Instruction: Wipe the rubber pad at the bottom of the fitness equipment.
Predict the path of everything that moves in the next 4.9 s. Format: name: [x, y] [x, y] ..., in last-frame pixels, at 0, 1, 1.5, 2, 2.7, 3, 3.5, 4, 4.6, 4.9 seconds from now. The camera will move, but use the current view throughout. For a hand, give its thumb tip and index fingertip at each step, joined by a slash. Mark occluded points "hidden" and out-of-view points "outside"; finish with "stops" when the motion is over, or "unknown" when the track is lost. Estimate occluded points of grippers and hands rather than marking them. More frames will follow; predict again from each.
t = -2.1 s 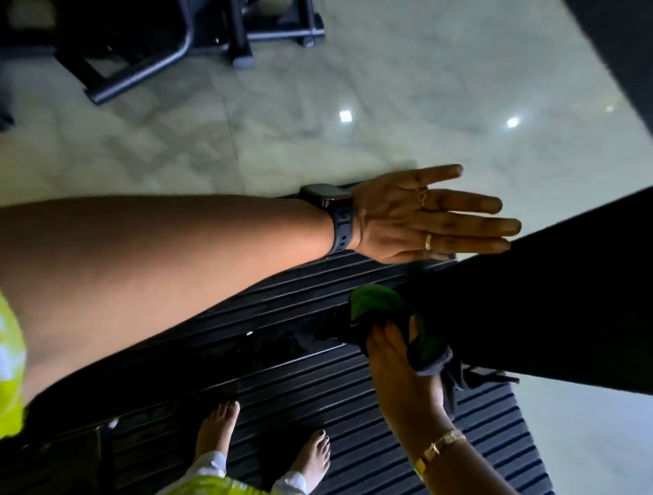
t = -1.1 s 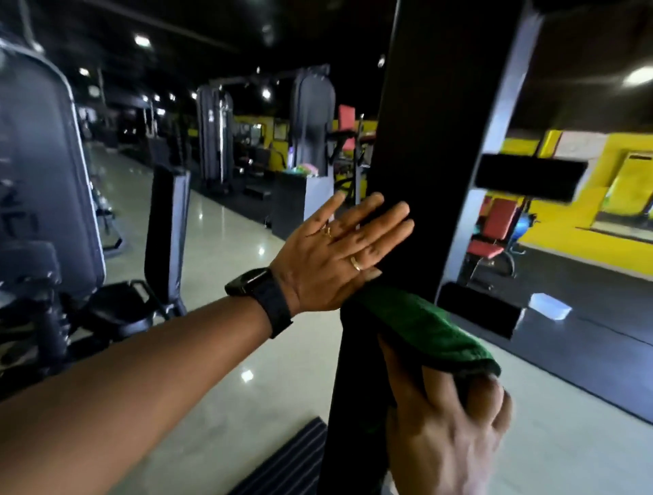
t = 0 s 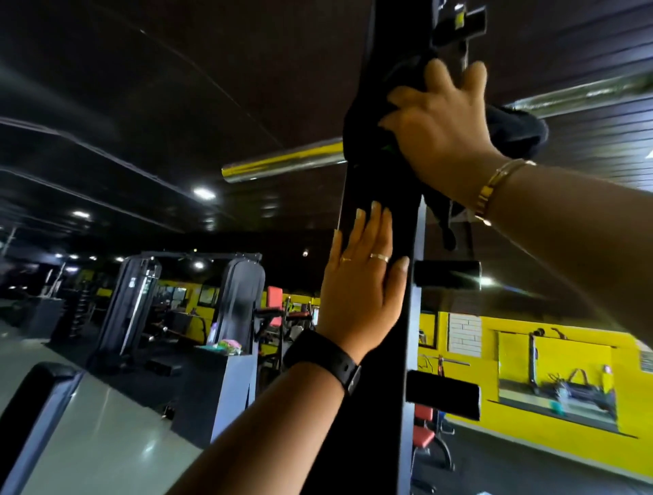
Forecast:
green and black cleaning cloth: [413, 97] [409, 98] [460, 88] [451, 95] [449, 98] [450, 98] [453, 103] [456, 196] [441, 177] [454, 198]
left hand: [400, 253]/[384, 205] [409, 270]/[384, 215] [411, 272]/[389, 212] [401, 119]/[387, 85] [396, 117]/[390, 84] [395, 121]/[396, 85] [392, 123]/[388, 89] [405, 148]/[392, 112] [400, 165]/[389, 126] [400, 183]/[385, 142]
right hand: [401, 129]/[396, 123] [371, 129]/[380, 97] [403, 90]/[433, 66] [419, 71]/[435, 65] [421, 91]/[439, 68] [423, 63]/[447, 55] [417, 119]/[432, 92] [414, 163]/[443, 159] [421, 183]/[448, 163] [418, 152]/[447, 156]

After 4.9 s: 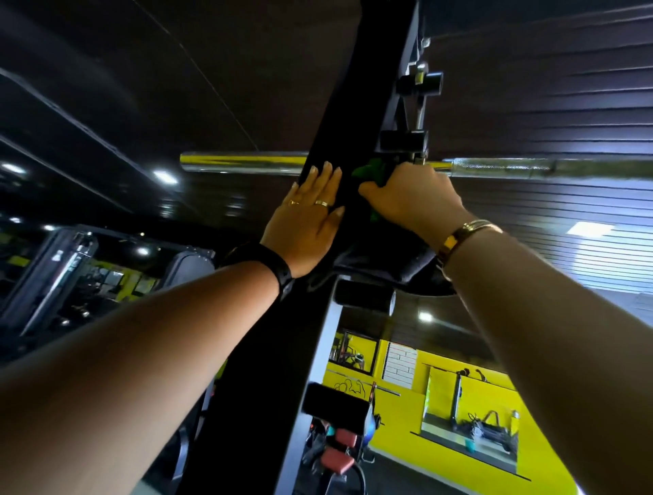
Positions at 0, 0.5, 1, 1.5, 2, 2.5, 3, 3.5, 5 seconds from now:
green and black cleaning cloth: [386, 230] [353, 310] [367, 324] [365, 315] [363, 323] [377, 392] [368, 396] [369, 452] outside
left hand: [341, 206]/[336, 167] [318, 265]/[321, 224] [317, 289]/[307, 243] [314, 299]/[301, 252] [311, 312]/[299, 265] [300, 327]/[297, 278] [300, 371]/[291, 313] [296, 386]/[288, 327] [254, 476]/[257, 410]
right hand: [360, 182]/[386, 191] [324, 315]/[352, 262] [339, 282]/[368, 287] [334, 268]/[366, 280] [333, 277]/[365, 292] [327, 414]/[360, 340] [314, 400]/[345, 398] [307, 376]/[334, 379] outside/[297, 488]

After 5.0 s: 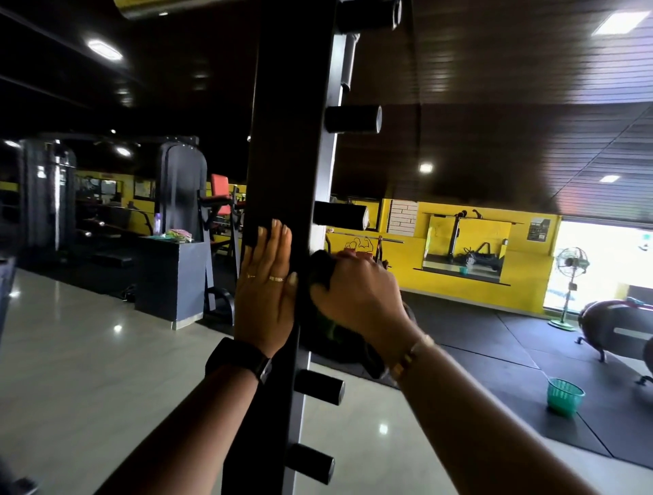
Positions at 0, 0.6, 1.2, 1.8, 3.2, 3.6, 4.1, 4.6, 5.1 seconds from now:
green and black cleaning cloth: [342, 316] [336, 301] [346, 328] [334, 319] [334, 380] [339, 396] [330, 408] [334, 411] [341, 409]
left hand: [289, 266]/[280, 226] [290, 266]/[281, 229] [284, 277]/[279, 241] [283, 285]/[277, 247] [282, 325]/[271, 287] [281, 337]/[269, 300] [281, 350]/[269, 312] [283, 350]/[269, 312] [277, 422]/[270, 380]
right hand: [311, 277]/[322, 273] [311, 301]/[322, 261] [310, 308]/[326, 276] [310, 284]/[331, 274] [308, 397]/[319, 357] [315, 377]/[316, 352] [315, 395]/[310, 344] [323, 386]/[320, 355] [336, 436]/[356, 387]

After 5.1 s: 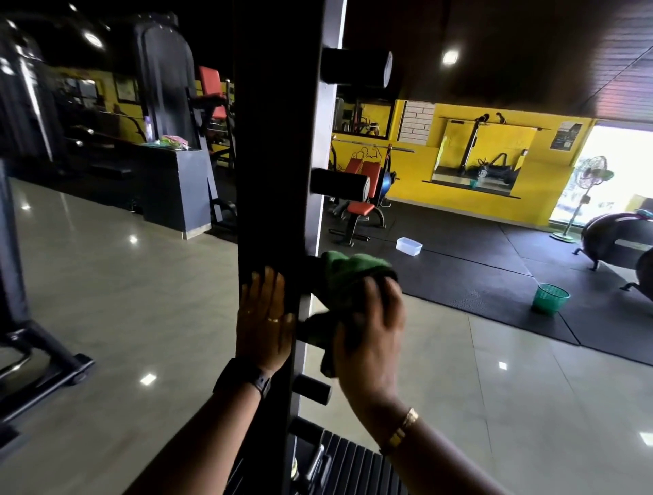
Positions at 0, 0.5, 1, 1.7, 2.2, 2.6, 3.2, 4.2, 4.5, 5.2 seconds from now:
green and black cleaning cloth: [349, 291] [337, 309] [370, 333] [330, 358] [322, 343] [341, 335] [342, 370] [317, 398] [334, 409] [310, 457]
left hand: [286, 304]/[277, 266] [285, 307]/[276, 269] [285, 308]/[276, 272] [285, 309]/[277, 272] [283, 308]/[275, 273] [287, 309]/[278, 273] [287, 351]/[278, 318] [286, 361]/[279, 330] [285, 362]/[277, 332] [286, 400]/[275, 373]
right hand: [343, 314]/[364, 272] [317, 342]/[326, 316] [358, 369]/[379, 331] [312, 335]/[312, 300] [309, 298]/[314, 282] [327, 367]/[323, 327] [320, 405]/[343, 376] [303, 397]/[306, 364] [325, 427]/[342, 398] [295, 428]/[299, 412]

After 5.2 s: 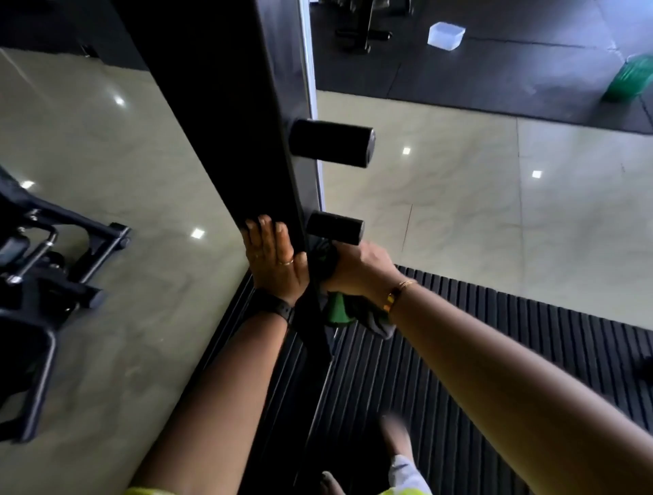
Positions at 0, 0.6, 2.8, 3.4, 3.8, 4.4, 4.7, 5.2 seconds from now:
green and black cleaning cloth: [345, 296] [373, 300] [319, 332] [367, 327] [454, 293] [592, 225] [573, 188] [519, 87]
left hand: [302, 244]/[277, 213] [325, 288]/[324, 262] [327, 335]/[332, 312] [360, 326]/[349, 298] [433, 289]/[418, 259] [532, 204]/[511, 167] [526, 174]/[508, 141] [468, 99]/[450, 72]
right hand: [322, 270]/[325, 252] [380, 303]/[394, 294] [382, 421]/[385, 415] [349, 337]/[351, 318] [445, 314]/[443, 289] [586, 233]/[574, 209] [565, 199]/[553, 176] [516, 95]/[504, 79]

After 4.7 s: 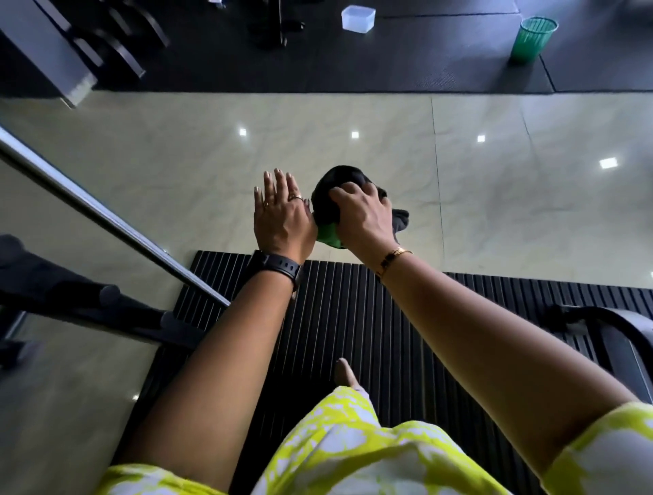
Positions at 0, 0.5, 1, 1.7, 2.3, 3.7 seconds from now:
green and black cleaning cloth: [342, 204] [300, 109] [225, 73] outside hidden hidden
left hand: [299, 197]/[281, 167] [259, 126]/[239, 101] [197, 96]/[165, 73] outside unknown
right hand: [332, 216]/[327, 194] [296, 117]/[287, 103] [225, 79]/[206, 70] [1, 24]/outside unknown

